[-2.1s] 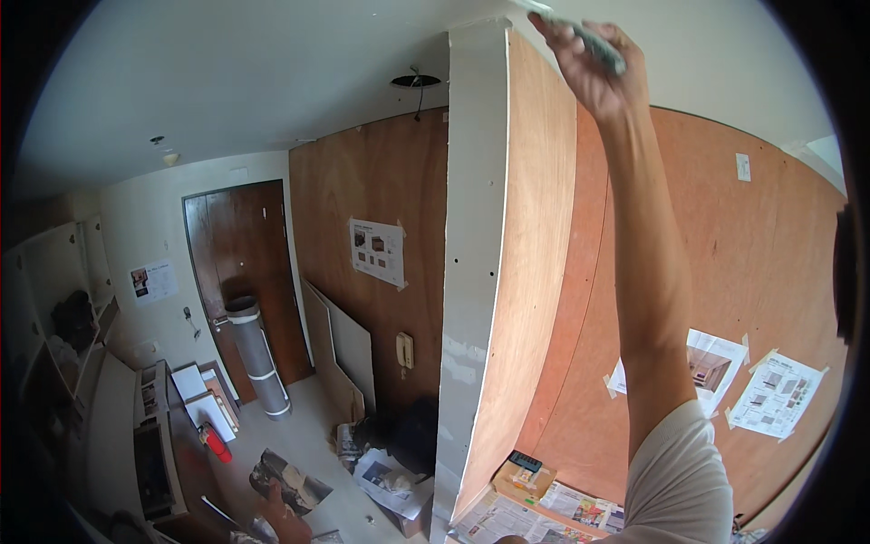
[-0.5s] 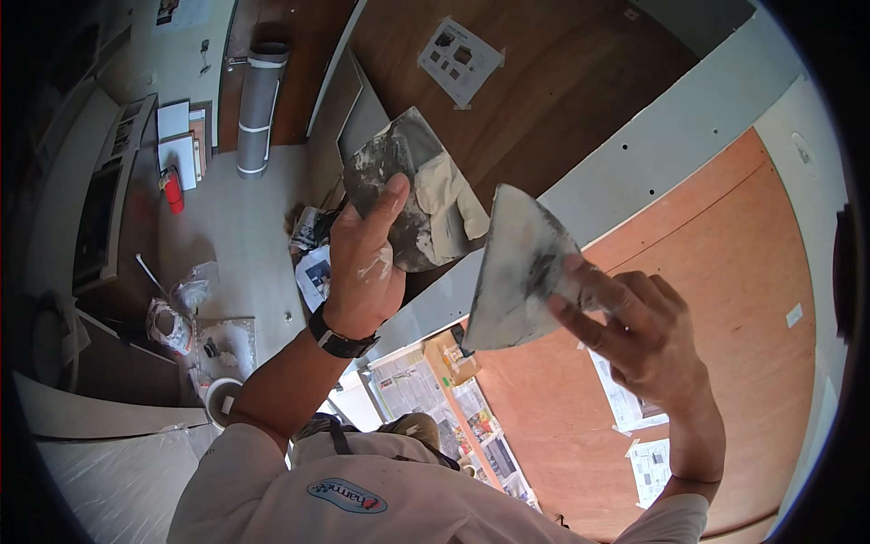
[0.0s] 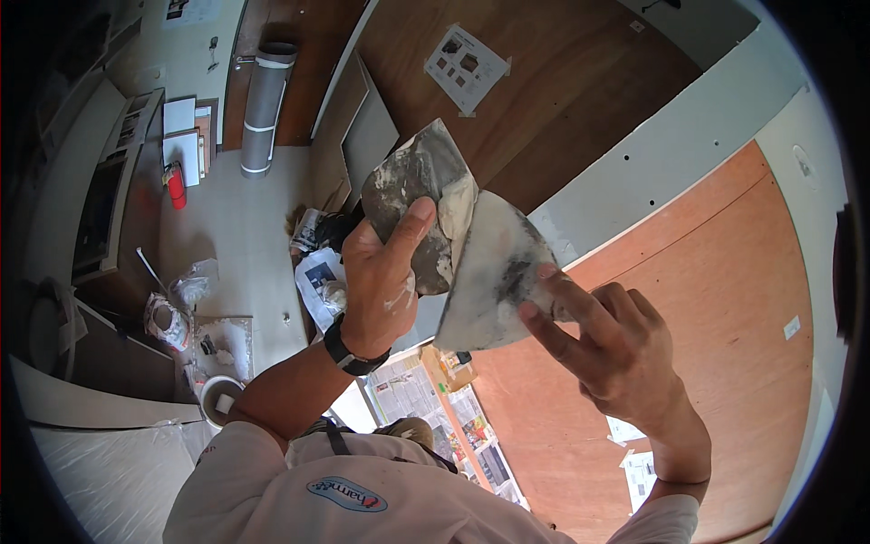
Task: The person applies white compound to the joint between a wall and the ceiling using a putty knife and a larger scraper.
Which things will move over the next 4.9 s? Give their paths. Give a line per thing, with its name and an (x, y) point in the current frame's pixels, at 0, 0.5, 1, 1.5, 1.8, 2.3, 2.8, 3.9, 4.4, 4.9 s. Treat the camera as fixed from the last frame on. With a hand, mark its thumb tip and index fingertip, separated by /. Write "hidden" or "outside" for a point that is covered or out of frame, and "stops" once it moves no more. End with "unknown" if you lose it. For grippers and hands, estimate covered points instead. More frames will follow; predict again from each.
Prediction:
putty knife with triangular blade: (506, 276) (736, 106) (767, 56) (765, 53) (780, 72) (805, 112) (814, 156) (699, 15) (728, 13) (739, 22)
wide metal scraper with compound: (420, 204) (360, 232) (382, 275) (373, 275) (373, 274) (368, 273) (374, 274) (381, 248) (331, 304) (291, 319)
left hand: (420, 205)/(425, 184) (334, 232)/(335, 205) (358, 272)/(361, 251) (360, 274)/(358, 252) (355, 274)/(353, 254) (351, 281)/(346, 259) (355, 288)/(353, 255) (341, 245)/(365, 225) (315, 319)/(310, 306) (286, 330)/(285, 316)
right hand: (584, 332)/(540, 312) (775, 202)/(750, 145) unknown

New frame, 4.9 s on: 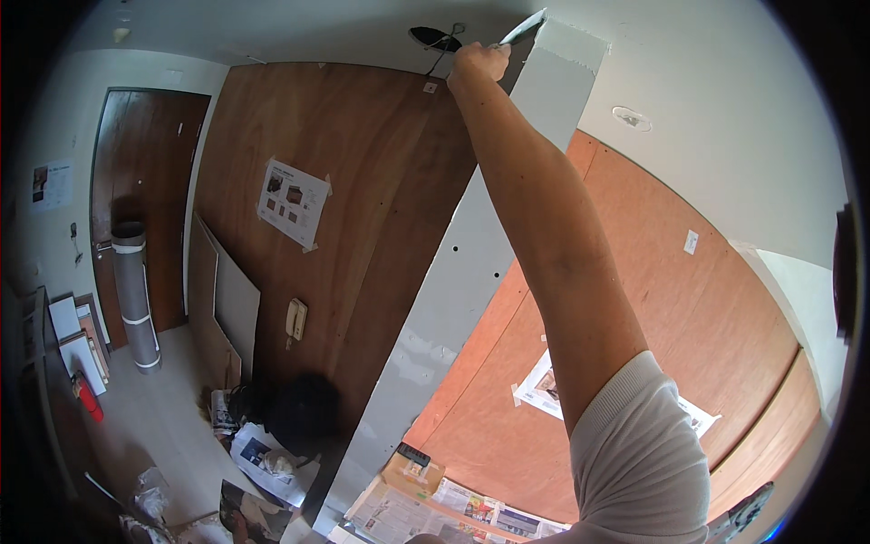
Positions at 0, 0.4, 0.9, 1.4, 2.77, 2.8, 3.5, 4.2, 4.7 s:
putty knife with triangular blade: (519, 30) (517, 28) (522, 29) (508, 61) (415, 459) (420, 456) (568, 72) (558, 49) (588, 63)
wide metal scraper with compound: (254, 514) (255, 515) (255, 516) (255, 517) (331, 424) (334, 425) (456, 330) (452, 337) (448, 341)
left hand: (256, 526)/(248, 514) (257, 529)/(244, 516) (253, 526)/(248, 518) (252, 528)/(248, 520) (300, 419)/(313, 397) (301, 421)/(315, 399) (422, 314)/(439, 309) (423, 322)/(440, 318) (416, 327)/(433, 323)
right hand: (476, 51)/(491, 44) (473, 48)/(486, 43) (482, 46)/(489, 44) (464, 81)/(471, 79) (448, 450)/(445, 470) (455, 447)/(452, 467) (637, 102)/(592, 77) (612, 69)/(575, 51) (646, 90)/(609, 66)

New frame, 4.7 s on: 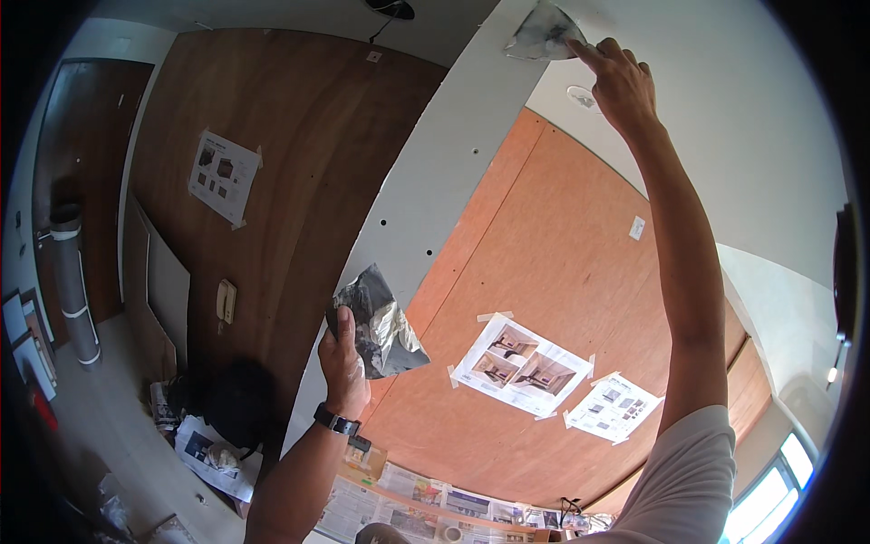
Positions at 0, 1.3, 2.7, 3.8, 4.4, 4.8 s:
putty knife with triangular blade: (549, 37) (565, 58) (566, 52) (464, 358) outside (548, 5)
wide metal scraper with compound: (377, 324) (366, 332) (363, 336) (374, 370) (334, 425) (306, 445)
left hand: (340, 309)/(360, 304) (332, 315)/(345, 305) (331, 321)/(343, 308) (329, 358)/(354, 337) (295, 418)/(310, 397) (272, 441)/(284, 421)
right hand: (609, 70)/(572, 42) (600, 95)/(583, 63) (590, 95)/(583, 62) (512, 385)/(496, 361) (577, 24)/(582, 19) (574, 16)/(575, 15)

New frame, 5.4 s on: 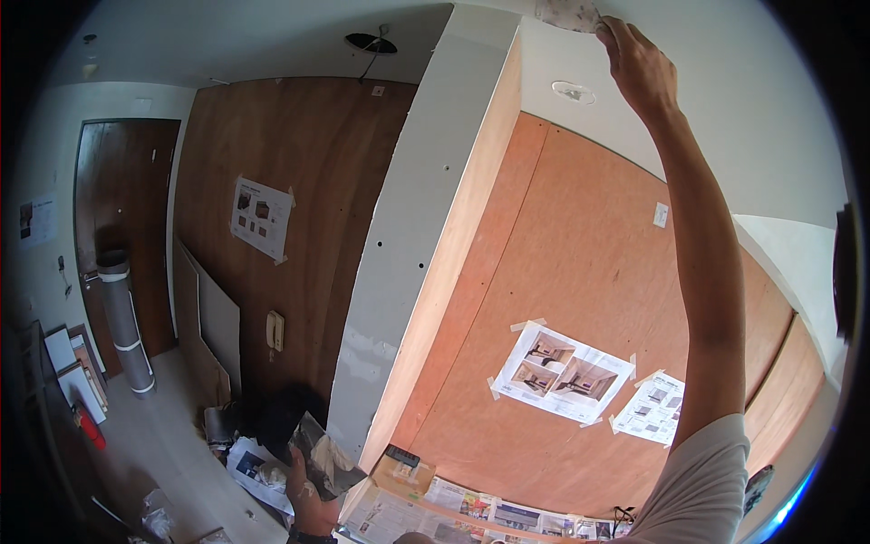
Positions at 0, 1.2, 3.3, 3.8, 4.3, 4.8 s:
putty knife with triangular blade: (571, 14) (519, 6) (455, 466) (460, 476) (460, 482) (480, 444)
left hand: (292, 452)/(307, 437) (288, 453)/(300, 438) (327, 461)/(329, 443) (319, 452)/(331, 438) (314, 452)/(329, 440) (333, 465)/(323, 444)
right hand: (602, 33)/(606, 21) (557, 13)/(558, 8) (456, 482)/(444, 487) (459, 489)/(450, 494) (459, 495)/(451, 499) (475, 463)/(476, 456)

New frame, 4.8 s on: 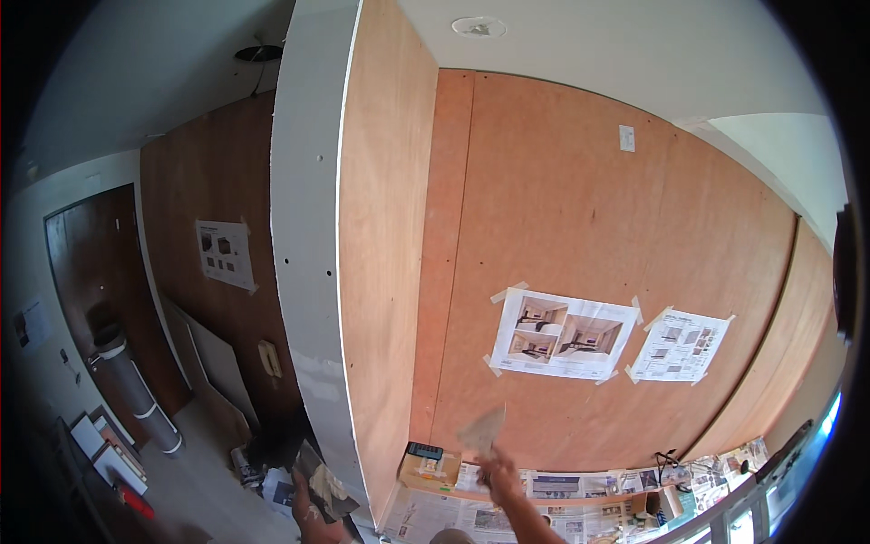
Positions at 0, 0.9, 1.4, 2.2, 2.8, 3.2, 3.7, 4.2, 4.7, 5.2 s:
putty knife with triangular blade: (483, 434) (494, 18) (489, 27) (478, 30) (471, 32) (466, 34) (471, 27) (475, 29) (472, 34) (502, 44)
wide metal scraper with compound: (324, 484) (285, 494) (285, 495) (272, 497) (256, 523) (250, 504) (267, 495) stops
left hand: (328, 490)/(314, 470) (260, 488)/(274, 486) (259, 496)/(263, 482) (252, 498)/(250, 477) (244, 530)/(235, 519) (243, 515)/(227, 500) (252, 501)/(237, 488) (250, 497)/(237, 483) (253, 498)/(241, 485) (259, 504)/(240, 489)
right hand: (482, 455)/(482, 446) (538, 20)/(519, 11) (533, 48)/(522, 39) outside (488, 52)/(492, 49) (494, 53)/(493, 48) (501, 50)/(499, 44) (500, 56)/(496, 48) (498, 60)/(495, 50) (515, 65)/(516, 61)

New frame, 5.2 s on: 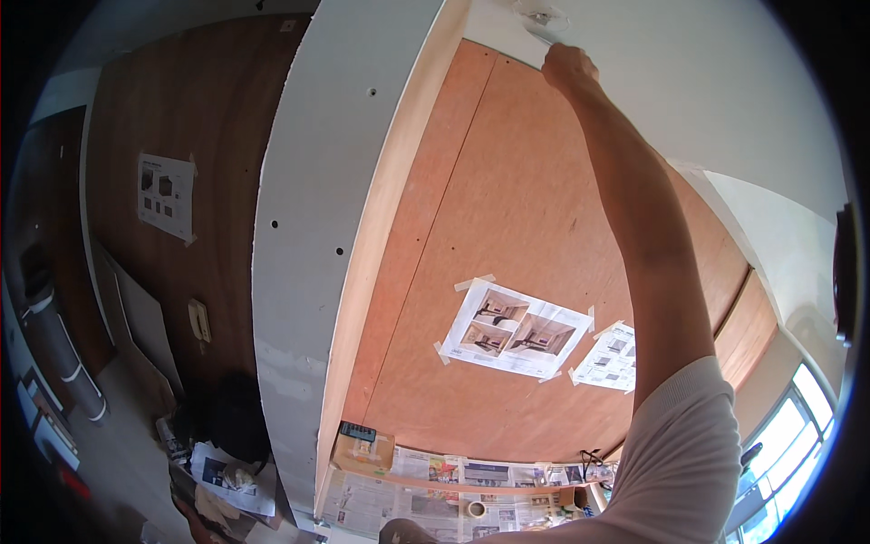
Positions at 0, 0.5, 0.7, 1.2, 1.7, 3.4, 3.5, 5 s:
putty knife with triangular blade: (544, 37) (578, 31) (562, 24) (555, 29) (551, 21) (523, 19) (520, 19) (474, 405)
wide metal scraper with compound: (211, 503) (209, 490) (222, 476) (213, 503) hidden (219, 505) (220, 506) (344, 488)
left hand: (212, 516)/(185, 497) (208, 497)/(191, 478) (214, 491)/(201, 473) (207, 511)/(184, 489) unknown
right hand: (550, 61)/(549, 57) (615, 77)/(599, 47) (597, 60)/(580, 33) (585, 71)/(573, 43) (586, 62)/(572, 34) (540, 51)/(533, 35) (540, 50)/(533, 35) (480, 434)/(466, 437)

